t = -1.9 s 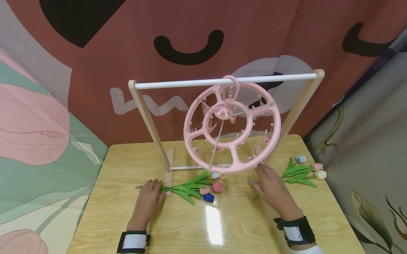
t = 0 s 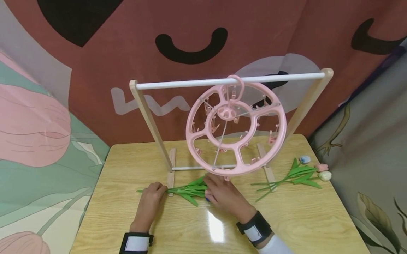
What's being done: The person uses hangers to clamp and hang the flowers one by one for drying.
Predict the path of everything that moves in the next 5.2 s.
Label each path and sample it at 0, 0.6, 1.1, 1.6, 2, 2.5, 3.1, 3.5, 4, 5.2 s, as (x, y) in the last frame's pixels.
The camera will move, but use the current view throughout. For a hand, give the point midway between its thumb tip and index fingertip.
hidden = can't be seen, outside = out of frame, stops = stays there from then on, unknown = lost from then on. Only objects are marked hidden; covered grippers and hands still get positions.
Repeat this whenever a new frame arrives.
pale pink tulip: (184, 190) (184, 190) (183, 189) (181, 184) (177, 182) (176, 181) (171, 184) (175, 180) (180, 176) (194, 176)
left hand: (166, 192) (168, 192) (167, 189) (173, 189) (185, 187) (188, 187) (184, 187) (186, 187) (191, 187) (205, 184)
right hand: (205, 187) (199, 190) (200, 193) (202, 192) (199, 192) (197, 194) (225, 181) (230, 176) (224, 177) (209, 176)

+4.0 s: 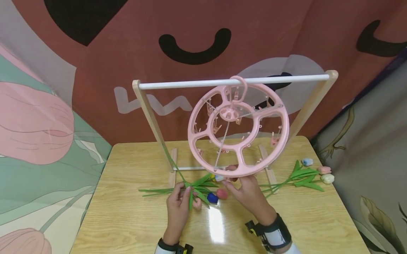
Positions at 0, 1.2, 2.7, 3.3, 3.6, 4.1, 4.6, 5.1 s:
pale pink tulip: (182, 176) (195, 176) (195, 175) (198, 170) (207, 171) stops
left hand: (192, 188) (207, 185) (205, 182) (204, 182) (203, 182) (191, 182) (177, 190) (174, 192)
right hand: (226, 178) (210, 176) (207, 173) (223, 183) (241, 184) (252, 182) (263, 178) (262, 182)

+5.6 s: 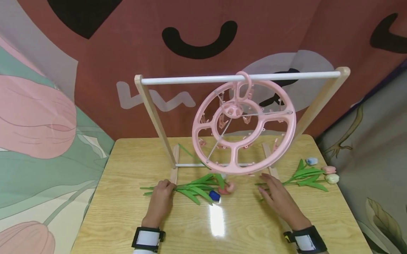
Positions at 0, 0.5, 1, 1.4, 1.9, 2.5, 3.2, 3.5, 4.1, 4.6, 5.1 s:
deep pink tulip: (192, 186) (195, 187) (203, 194) (203, 196) (201, 191) (198, 185) (197, 185) (199, 185) stops
left hand: (175, 190) (179, 190) (193, 196) (195, 197) (203, 197) (213, 187) (212, 187) (214, 189) stops
right hand: (262, 183) (257, 188) (236, 198) (237, 202) (238, 200) (229, 196) (255, 178) (248, 172) (240, 177) (228, 182) (219, 180)

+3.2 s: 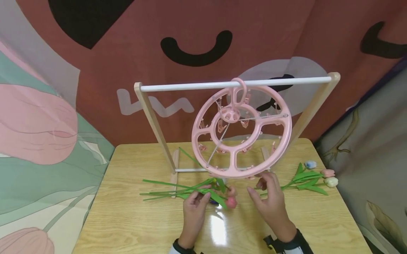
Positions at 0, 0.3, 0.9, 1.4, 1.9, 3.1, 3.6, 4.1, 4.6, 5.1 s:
deep pink tulip: (196, 189) (198, 189) (200, 188) (199, 189) (200, 187) (198, 179) (188, 174) (185, 166) (188, 163) (194, 162)
left hand: (212, 191) (214, 193) (216, 193) (215, 195) (215, 193) (211, 183) (199, 179) (195, 173) (195, 168) (187, 172)
right hand: (253, 181) (246, 175) (239, 180) (226, 185) (218, 183) (216, 181) (236, 183) (243, 184) (252, 183) (259, 182)

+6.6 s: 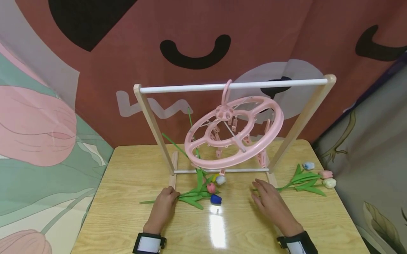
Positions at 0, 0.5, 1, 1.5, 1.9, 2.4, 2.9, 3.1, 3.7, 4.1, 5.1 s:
yellow tulip: (192, 192) (195, 194) (204, 200) (205, 202) (207, 202) (207, 193) (199, 189) (200, 189) (199, 185) (199, 182) (200, 177)
dark blue tulip: (184, 198) (187, 200) (194, 204) stops
light blue tulip: (195, 192) (198, 193) (205, 196) stops
left hand: (179, 197) (182, 198) (191, 203) (199, 204) (206, 204) (216, 204) (216, 191) (216, 190) (214, 191) (213, 188) (212, 182)
right hand: (255, 190) (250, 193) (236, 201) (231, 200) (236, 203) (234, 199) (224, 198) (225, 197) (224, 172) (217, 168) (219, 177)

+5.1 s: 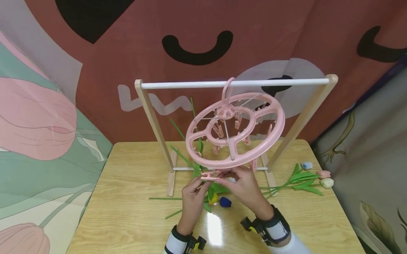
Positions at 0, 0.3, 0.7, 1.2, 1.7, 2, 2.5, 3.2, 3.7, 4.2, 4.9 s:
yellow tulip: (200, 174) (200, 175) (200, 175) (200, 175) (198, 173) (190, 172) (187, 169) (198, 165) stops
left hand: (212, 180) (213, 179) (213, 180) (214, 179) (211, 178) (202, 176) (196, 174) (193, 174) (190, 197) (189, 209) (194, 207)
right hand: (218, 175) (218, 176) (219, 175) (219, 175) (219, 178) (235, 181) (286, 143) (272, 158) (272, 168) (264, 178) (238, 193)

